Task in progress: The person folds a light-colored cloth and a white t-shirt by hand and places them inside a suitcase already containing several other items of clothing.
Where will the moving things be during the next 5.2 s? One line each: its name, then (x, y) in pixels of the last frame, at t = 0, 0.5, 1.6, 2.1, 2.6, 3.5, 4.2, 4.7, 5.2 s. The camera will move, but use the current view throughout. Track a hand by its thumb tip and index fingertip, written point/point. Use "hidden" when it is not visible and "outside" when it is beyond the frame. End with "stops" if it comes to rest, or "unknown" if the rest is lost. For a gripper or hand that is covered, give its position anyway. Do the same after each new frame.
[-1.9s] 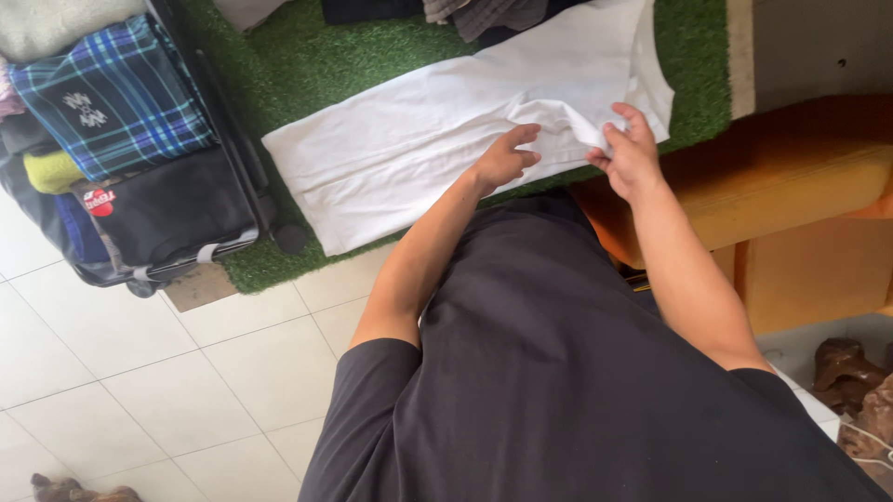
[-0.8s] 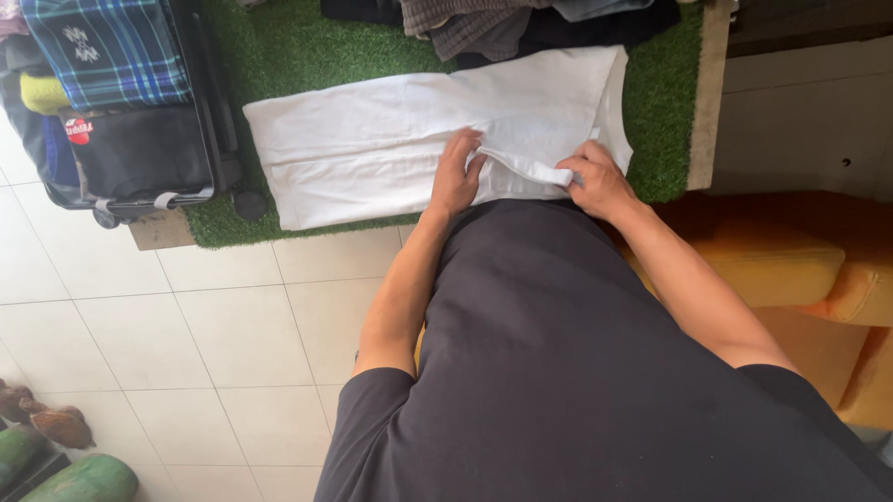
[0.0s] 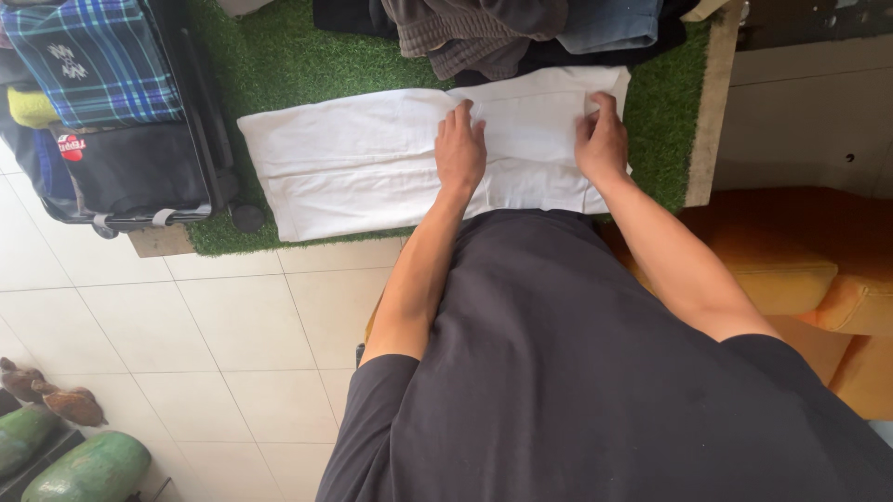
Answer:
white t-shirt with colorful logo: (433, 156) (433, 154) (440, 143) (425, 152) (412, 146) (410, 159) (406, 173) (439, 164) (430, 169)
left hand: (481, 122)/(470, 106) (505, 164)/(495, 120) (404, 190)/(372, 165) (413, 159)/(392, 120) (278, 146)/(246, 114) (274, 165)/(264, 155) (282, 177)/(260, 135) (331, 170)/(319, 135) (289, 122)/(295, 105)
right hand: (579, 121)/(593, 97) (527, 163)/(544, 112) (564, 121)/(602, 54) (455, 150)/(462, 108) (433, 149)/(451, 105) (364, 185)/(362, 161) (289, 234)/(308, 208) (351, 229)/(355, 201) (340, 218)/(347, 200)

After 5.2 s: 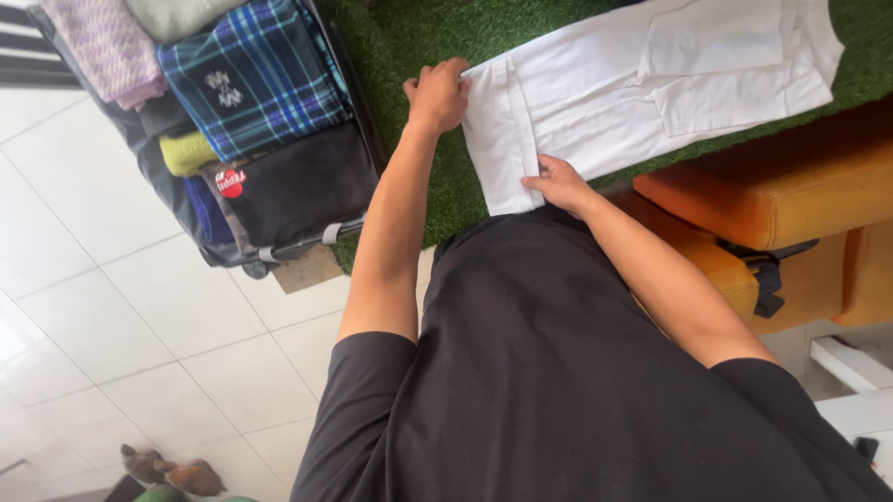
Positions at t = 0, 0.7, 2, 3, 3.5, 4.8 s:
white t-shirt with colorful logo: (645, 91) (646, 94) (645, 89) (640, 66) (653, 50) (678, 34)
left hand: (465, 87)/(465, 68) (476, 76)/(475, 69) (520, 198)/(524, 146) (519, 197)/(498, 175) (565, 184)/(549, 151) (599, 138)/(599, 125)
right hand: (523, 182)/(518, 165) (535, 173)/(536, 161) (537, 197)/(551, 145) (470, 105)/(484, 90) (499, 49)/(501, 36) (574, 71)/(570, 71)

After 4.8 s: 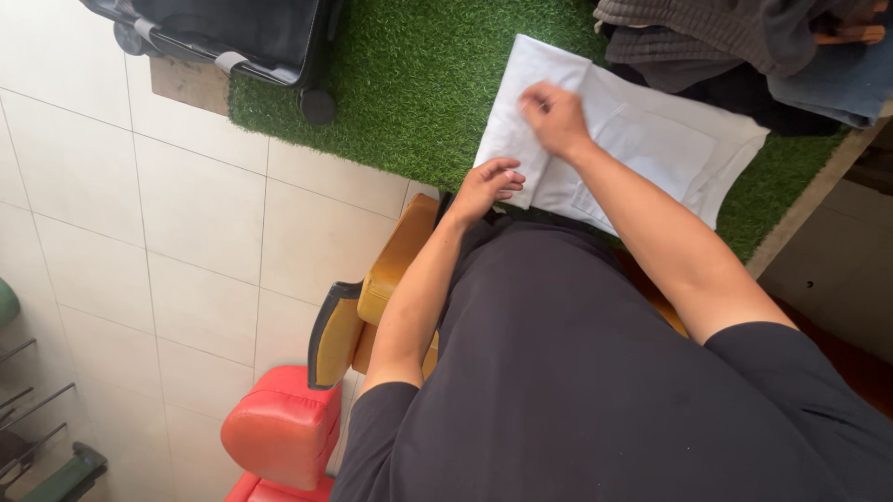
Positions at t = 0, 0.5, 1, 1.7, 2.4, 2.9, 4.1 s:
white t-shirt with colorful logo: (621, 142) (597, 140) (591, 148) (576, 156) (593, 169) (542, 154) (541, 143)
left hand: (511, 174)/(521, 166) (505, 178)/(524, 184) (497, 176)/(521, 185) (501, 188)/(510, 180) (471, 156)/(474, 128) (408, 137)/(417, 102) (450, 142)/(457, 80)
right hand: (530, 100)/(528, 98) (490, 138)/(473, 147) (512, 89)/(486, 99) (547, 51)/(548, 37) (511, 172)/(543, 136) (442, 151)/(486, 114) (451, 168)/(460, 133)

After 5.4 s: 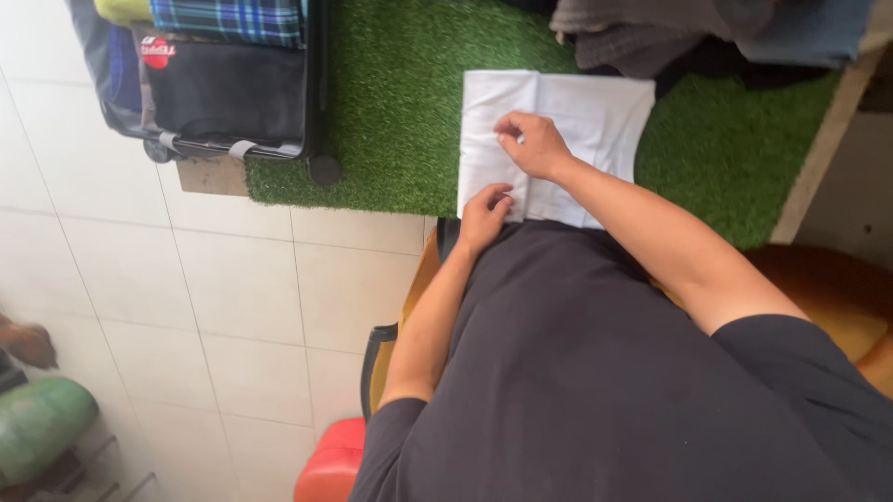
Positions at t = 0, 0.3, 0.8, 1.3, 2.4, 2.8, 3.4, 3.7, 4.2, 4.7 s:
white t-shirt with colorful logo: (551, 139) (538, 149) (535, 153) (546, 159) (546, 164) (537, 165) (541, 165) (549, 166) stops
left hand: (504, 197)/(505, 186) (464, 201)/(454, 196) (461, 210)/(456, 202) (511, 218)/(515, 182) (482, 190)/(468, 156) (475, 198)/(457, 151) (502, 201)/(490, 146) (529, 207)/(514, 155) (554, 217)/(543, 171) (541, 242)/(560, 205)
right hand: (502, 141)/(499, 133) (463, 75)/(463, 62) (459, 78)/(470, 75) (477, 147)/(462, 119) (534, 234)/(541, 192) (510, 231)/(516, 186) (517, 226)/(522, 182) (541, 186)/(525, 166) (557, 162)/(527, 156) (570, 174)/(548, 164)

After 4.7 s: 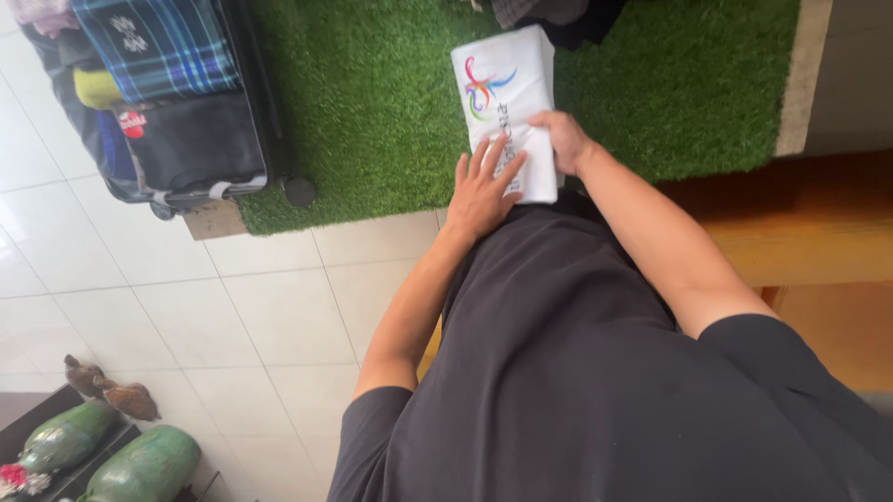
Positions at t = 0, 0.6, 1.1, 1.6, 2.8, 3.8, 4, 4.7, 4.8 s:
white t-shirt with colorful logo: (508, 112) (514, 107) (516, 109) (512, 117) (489, 112) (499, 115) stops
left hand: (519, 195)/(524, 152) (515, 200)/(526, 185) (514, 191)/(515, 173) (494, 173)/(486, 166) (414, 94)/(415, 98) (431, 166)/(431, 168) (437, 162)/(435, 165) (431, 141)/(428, 141) (434, 135)/(421, 125)
right hand: (532, 119)/(510, 116) (552, 120)/(557, 104) (558, 121)/(563, 110) (544, 141)/(545, 99) (556, 63)/(560, 62) (580, 143)/(583, 141) (588, 130)/(588, 128) (583, 99)/(586, 93) (576, 94)/(581, 81)

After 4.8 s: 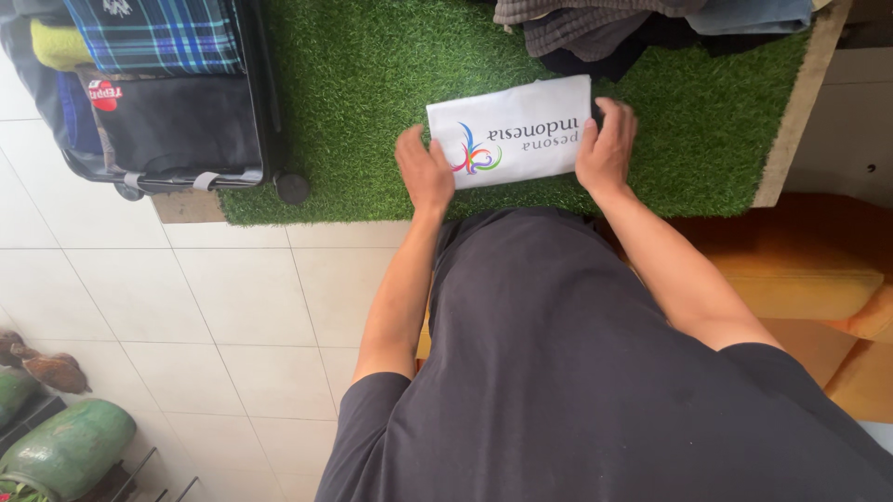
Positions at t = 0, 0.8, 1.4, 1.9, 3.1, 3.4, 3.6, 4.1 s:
white t-shirt with colorful logo: (509, 132) (508, 135) (514, 133) (521, 139) (361, 139) (237, 141) (204, 134) (184, 106)
left hand: (436, 141)/(424, 129) (483, 149)/(456, 107) (446, 138)/(424, 129) (462, 151)/(460, 138) (278, 168)/(268, 149) (142, 159)/(145, 146) (106, 146)/(110, 132) (106, 111)/(108, 100)
right hand: (585, 120)/(591, 107) (528, 146)/(540, 96) (586, 120)/(599, 102) (586, 120)/(583, 115) (430, 118)/(428, 95) (314, 109)/(312, 107) (275, 107)/(278, 108) (241, 88)/(254, 85)

